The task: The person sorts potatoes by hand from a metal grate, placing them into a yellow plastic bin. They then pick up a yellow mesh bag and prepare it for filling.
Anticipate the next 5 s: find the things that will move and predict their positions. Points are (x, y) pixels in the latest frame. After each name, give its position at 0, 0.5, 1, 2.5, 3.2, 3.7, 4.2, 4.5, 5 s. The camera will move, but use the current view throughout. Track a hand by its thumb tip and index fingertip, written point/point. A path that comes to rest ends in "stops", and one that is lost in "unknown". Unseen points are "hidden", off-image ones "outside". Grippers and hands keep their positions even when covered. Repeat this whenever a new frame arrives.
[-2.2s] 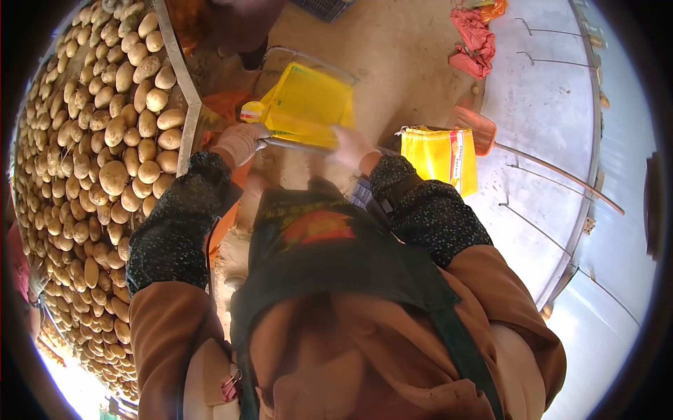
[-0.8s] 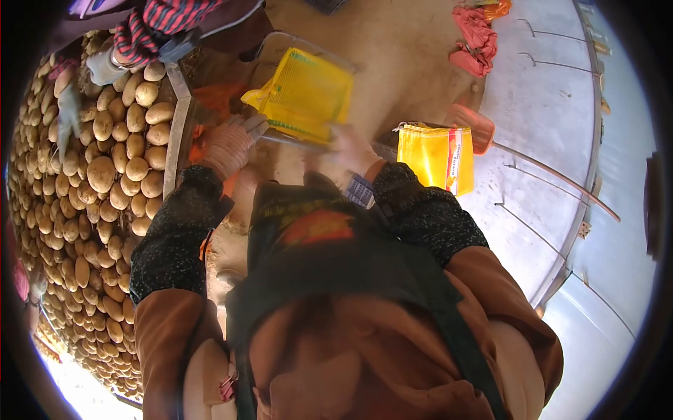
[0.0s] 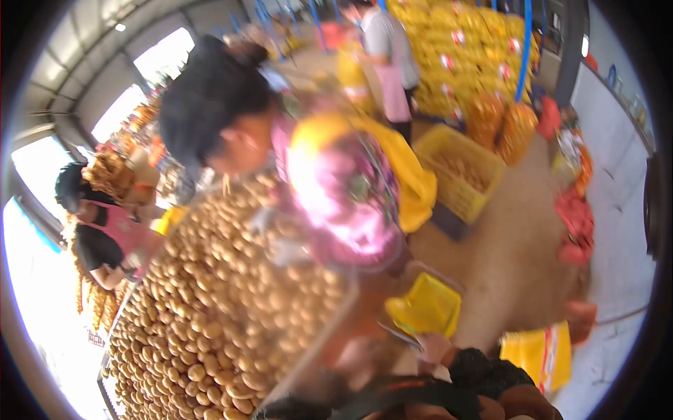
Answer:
left hand: (371, 341)/(381, 339) (287, 378)/(288, 373) unknown
right hand: (417, 352)/(417, 338) (394, 336)/(399, 322) unknown

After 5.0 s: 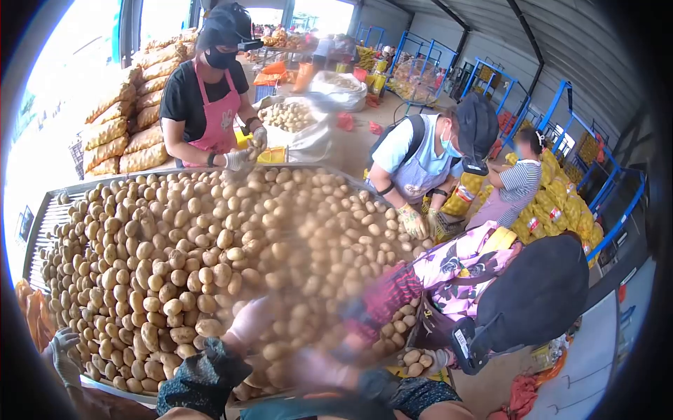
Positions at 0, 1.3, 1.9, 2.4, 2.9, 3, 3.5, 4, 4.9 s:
handful of potatoes: hidden hidden hidden (342, 382) (319, 374) (315, 373) (292, 363) (336, 355) (429, 412)
left hand: (279, 318)/(275, 301) (334, 364)/(329, 358) (291, 397)/(296, 383) (266, 370)/(269, 365) (259, 386)/(262, 364) (264, 387)/(266, 365) (258, 329)/(272, 332) (304, 331)/(312, 330) (427, 395)/(425, 389)
right hand: (297, 356)/(280, 356) (314, 370)/(305, 362) (327, 368)/(316, 369) (346, 366)/(340, 369) (296, 381)/(291, 362) (283, 382)/(277, 358) (293, 370)/(290, 353) (345, 335)/(327, 334) (441, 403)/(433, 400)

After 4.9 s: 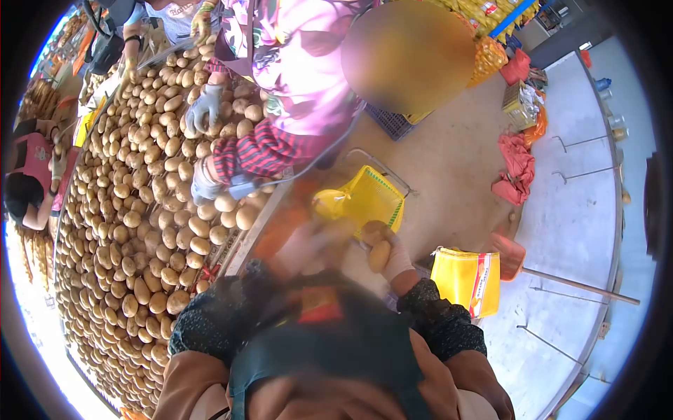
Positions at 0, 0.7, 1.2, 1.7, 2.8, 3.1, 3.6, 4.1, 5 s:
handful of potatoes: hidden hidden hidden (184, 219) (167, 246) (189, 229) (342, 235) hidden hidden
left hand: (336, 237)/(337, 224) (156, 271)/(149, 263) (155, 242)/(149, 238) (112, 256)/(121, 243) (117, 248)/(133, 238) (122, 227)/(113, 214) (138, 231)/(141, 216) (188, 254)/(188, 226) (168, 271)/(164, 248)
right hand: (384, 226)/(374, 224) (283, 237)/(281, 231) (166, 248)/(160, 241) (175, 201)/(179, 209) (159, 239)/(165, 234) (187, 225)/(191, 228) (350, 226)/(344, 225) (227, 241)/(231, 225) (190, 249)/(187, 241)

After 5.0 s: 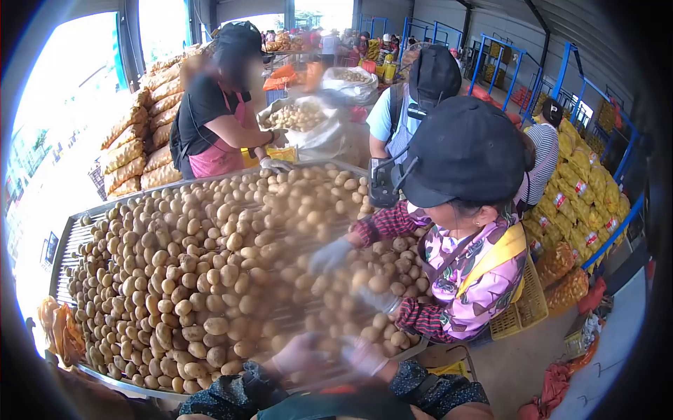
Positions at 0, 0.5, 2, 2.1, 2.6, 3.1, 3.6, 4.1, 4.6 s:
handful of potatoes: hidden (307, 306) (338, 346) (334, 351) (331, 343) (337, 337) (350, 368) (379, 386) (439, 407)
left hand: (328, 357)/(329, 337) (305, 314)/(311, 298) (283, 303)/(287, 289) (281, 302)/(285, 286) (284, 287)/(282, 279) (298, 293)/(310, 281) (326, 327)/(330, 324) (360, 345)/(367, 345) (390, 392)/(390, 384)
right hand: (340, 350)/(337, 342) (334, 318)/(333, 310) (340, 331)/(332, 332) (331, 337)/(327, 334) (332, 329)/(323, 331) (343, 327)/(333, 319) (338, 351)/(335, 341) (375, 374)/(364, 367) (447, 402)/(438, 400)

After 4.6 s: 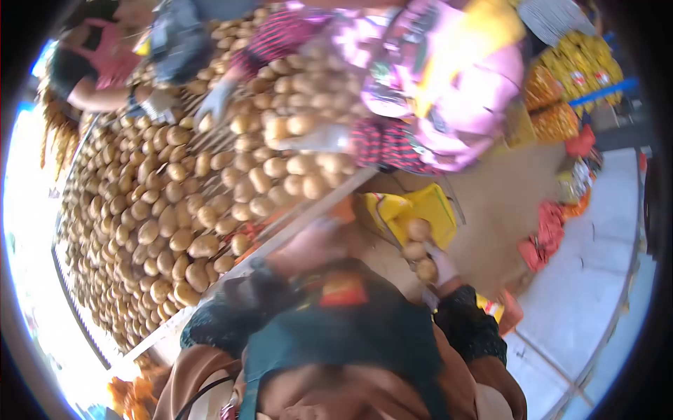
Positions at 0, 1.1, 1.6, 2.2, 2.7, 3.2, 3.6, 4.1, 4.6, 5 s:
handful of potatoes: hidden hidden hidden (158, 237) (154, 234) (167, 213) (211, 222) (350, 241) (432, 240) hidden
left hand: (340, 240)/(339, 228) (202, 217)/(195, 202) (168, 235)/(172, 230) (143, 228)/(160, 211) (139, 226)/(152, 217) (148, 205)/(169, 195) (178, 200)/(191, 185) (325, 233)/(321, 206) (327, 220)/(331, 207) (264, 226)/(258, 211)
right hand: (426, 244)/(416, 241) (238, 219)/(225, 207) (204, 207)/(196, 195) (164, 193)/(156, 185) (189, 178)/(190, 171) (184, 215)/(183, 211) (211, 228)/(210, 208) (352, 236)/(332, 213) (434, 228)/(424, 225) (362, 211)/(362, 197)

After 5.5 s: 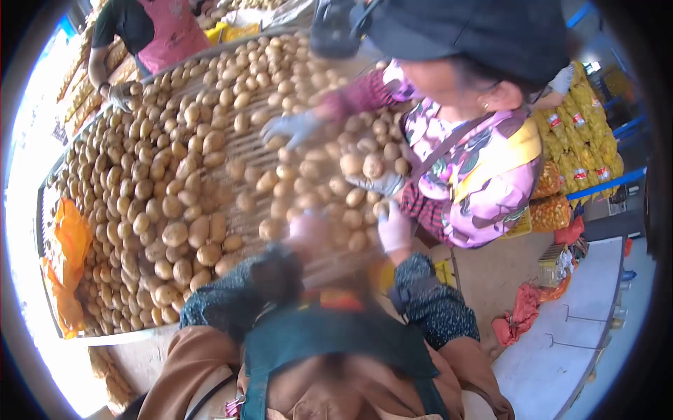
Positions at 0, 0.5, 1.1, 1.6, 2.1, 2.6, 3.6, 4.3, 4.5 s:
left hand: (319, 240)/(323, 218) (325, 229)/(319, 220) (378, 259)/(377, 246) (324, 280)/(318, 261) (323, 283)/(311, 267) (288, 287)/(284, 274) (218, 229)/(221, 216) (179, 167)/(177, 165) (194, 174)/(188, 176)
right hand: (379, 212)/(386, 205) (346, 220)/(351, 220) (375, 250)/(369, 249) (429, 290)/(430, 288) (416, 292)/(417, 289) (381, 267)/(381, 254) (293, 197)/(292, 183) (242, 153)/(240, 143) (244, 162)/(246, 159)

